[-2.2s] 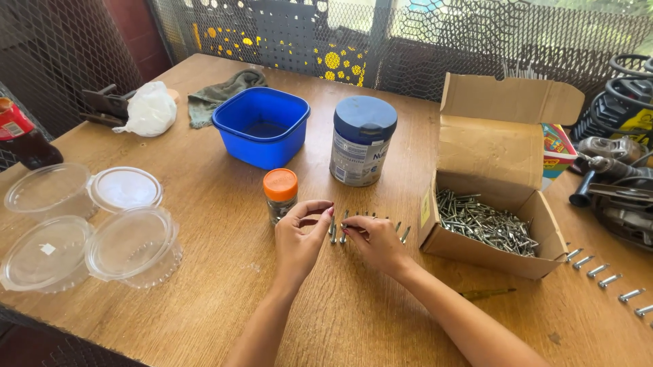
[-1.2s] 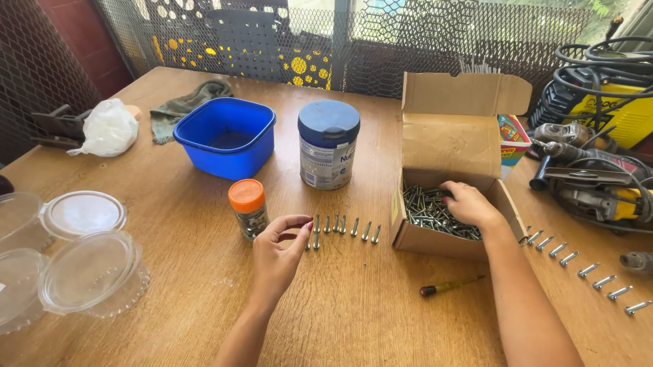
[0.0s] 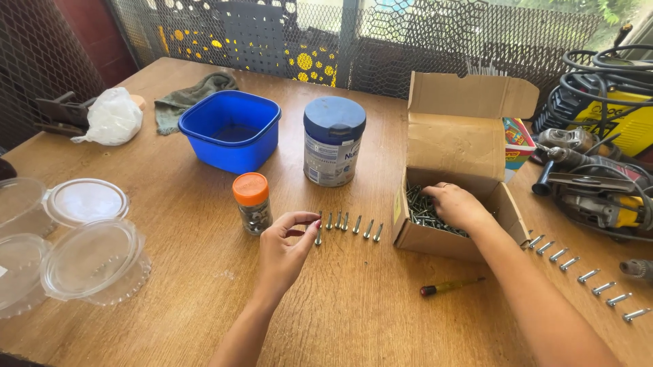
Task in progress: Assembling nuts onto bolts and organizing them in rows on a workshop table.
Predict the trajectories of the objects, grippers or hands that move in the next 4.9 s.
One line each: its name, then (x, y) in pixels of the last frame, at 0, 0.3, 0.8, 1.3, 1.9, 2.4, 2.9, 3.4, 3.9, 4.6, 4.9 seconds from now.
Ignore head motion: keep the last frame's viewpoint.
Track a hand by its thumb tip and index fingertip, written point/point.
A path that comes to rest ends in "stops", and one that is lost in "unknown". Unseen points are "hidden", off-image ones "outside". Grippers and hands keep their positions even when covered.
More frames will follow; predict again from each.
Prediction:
silver bolt: hidden hidden (408, 172) (328, 235) stops
silver bolt: hidden hidden hidden hidden hidden hidden hidden hidden hidden (459, 169) (444, 173)
left hand: (319, 224)/(320, 217) (317, 223)/(317, 215) (321, 224)/(320, 218) (317, 222)/(316, 215) (317, 223)/(320, 217) (319, 229)/(324, 225) (324, 231)/(327, 226) (329, 235)/(331, 231) (334, 238)/(337, 236) (333, 236)/(336, 232) (327, 232)/(330, 230)
right hand: (434, 200)/(424, 194) (444, 197)/(433, 192) (427, 170)/(424, 163) (334, 227)/(328, 223) (331, 232)/(325, 229) (405, 184)/(405, 178) (447, 202)/(445, 194) (445, 205)/(447, 200) (441, 204)/(442, 200) (453, 176)/(445, 169) (440, 180)/(430, 179)

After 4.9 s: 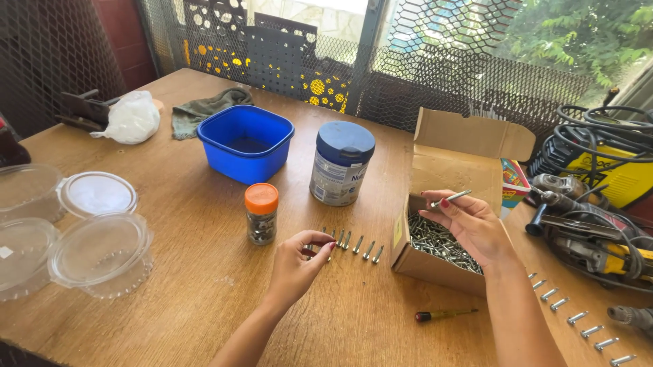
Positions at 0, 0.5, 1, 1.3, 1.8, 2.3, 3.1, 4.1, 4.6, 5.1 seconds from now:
silver bolt: (450, 199) (345, 252) stops
silver bolt: hidden hidden hidden hidden hidden hidden hidden (429, 206) (358, 251) (351, 258)
right hand: (444, 206)/(434, 205) (352, 251)/(342, 242) (345, 249)/(341, 240) (344, 251)/(341, 242) (358, 234)/(357, 225) (420, 213)/(419, 209) (411, 213)/(413, 209) (439, 206)/(428, 199) (360, 251)/(357, 245) (352, 255)/(349, 247)

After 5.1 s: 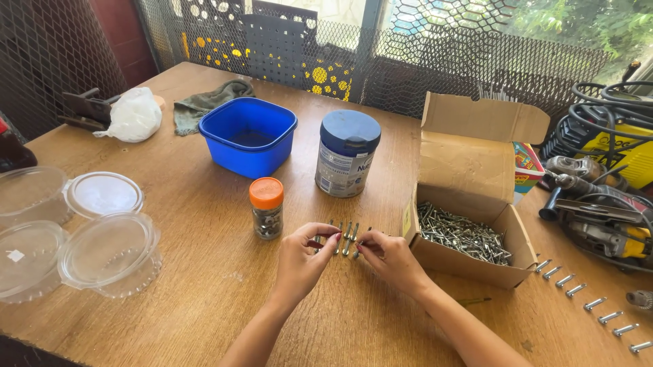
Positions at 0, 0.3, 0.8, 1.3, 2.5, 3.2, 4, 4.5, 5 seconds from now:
silver bolt: hidden hidden hidden hidden (434, 207) (401, 238) (366, 257) stops
right hand: (358, 248)/(355, 240) (357, 249)/(354, 240) (400, 210)/(399, 205) (440, 210)/(428, 204) (435, 201)/(434, 201) (401, 234)/(401, 228) (368, 251)/(366, 251) (381, 243)/(376, 236) (450, 212)/(443, 210)

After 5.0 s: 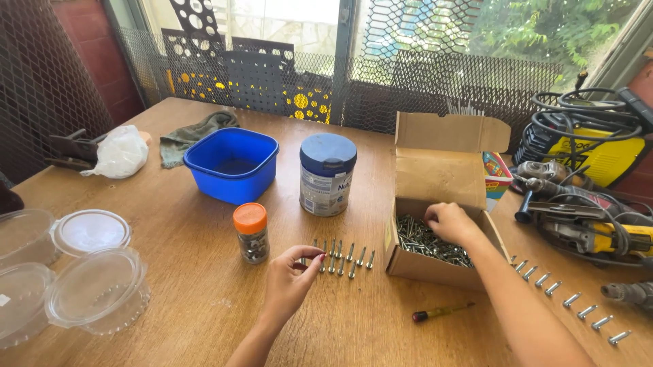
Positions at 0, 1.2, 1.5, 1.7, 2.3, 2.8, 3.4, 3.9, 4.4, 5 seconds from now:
silver bolt: hidden hidden hidden (425, 216) (427, 197) (369, 269) (361, 275) stops
right hand: (432, 222)/(426, 221) (423, 231)/(433, 227) (423, 228)/(435, 231) (434, 211)/(440, 218) (440, 194)/(438, 195) (369, 264)/(367, 263) (361, 269)/(362, 268) (394, 232)/(397, 232) (414, 240)/(410, 238) (421, 222)/(423, 226)

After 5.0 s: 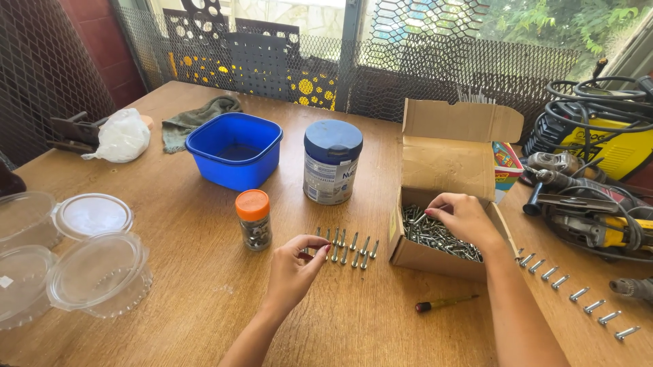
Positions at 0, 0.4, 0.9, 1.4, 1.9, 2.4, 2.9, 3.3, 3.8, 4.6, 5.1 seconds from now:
silver bolt: (419, 218) (402, 228) (379, 260) stops
silver bolt: hidden hidden hidden hidden hidden hidden hidden hidden hidden (387, 212) (335, 266)
left hand: (329, 249)/(332, 246) (327, 247)/(332, 246) (327, 247)/(332, 245) (328, 247)/(332, 245) (328, 249)/(331, 246) (330, 252)/(333, 246) (333, 260)/(335, 253) (333, 260)/(336, 255) (335, 261)/(337, 256) (342, 257)/(344, 252) (342, 261)/(341, 250)
right hand: (428, 212)/(429, 216) (412, 222)/(411, 223) (380, 253)/(379, 254) (378, 256)/(379, 256) (407, 219)/(408, 222) (427, 229)/(403, 208) (407, 230)/(405, 222) (412, 229)/(399, 223) (415, 230)/(397, 222) (383, 231)/(387, 210) (333, 279)/(336, 259)

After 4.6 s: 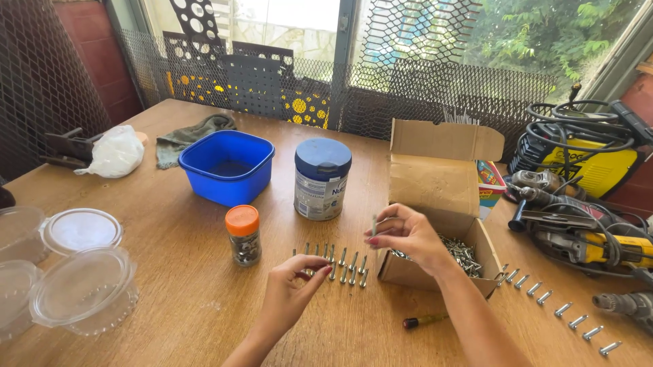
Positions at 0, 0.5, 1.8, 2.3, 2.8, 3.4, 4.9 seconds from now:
silver bolt: (373, 226) (324, 279) (298, 280) (298, 282) (298, 282) (297, 282) hidden
silver bolt: hidden hidden hidden hidden hidden (404, 225) (316, 275)
left hand: (330, 270)/(332, 265) (330, 274)/(330, 263) (301, 270)/(304, 266) (302, 273)/(304, 268) (303, 272)/(304, 268) (304, 258)/(302, 250) (324, 269)/(317, 265)
right hand: (370, 245)/(374, 224) (321, 292)/(324, 272) (417, 249)/(395, 236) (416, 249)/(400, 237) (406, 246)/(403, 247) (412, 216)/(409, 204) (352, 269)/(344, 257)

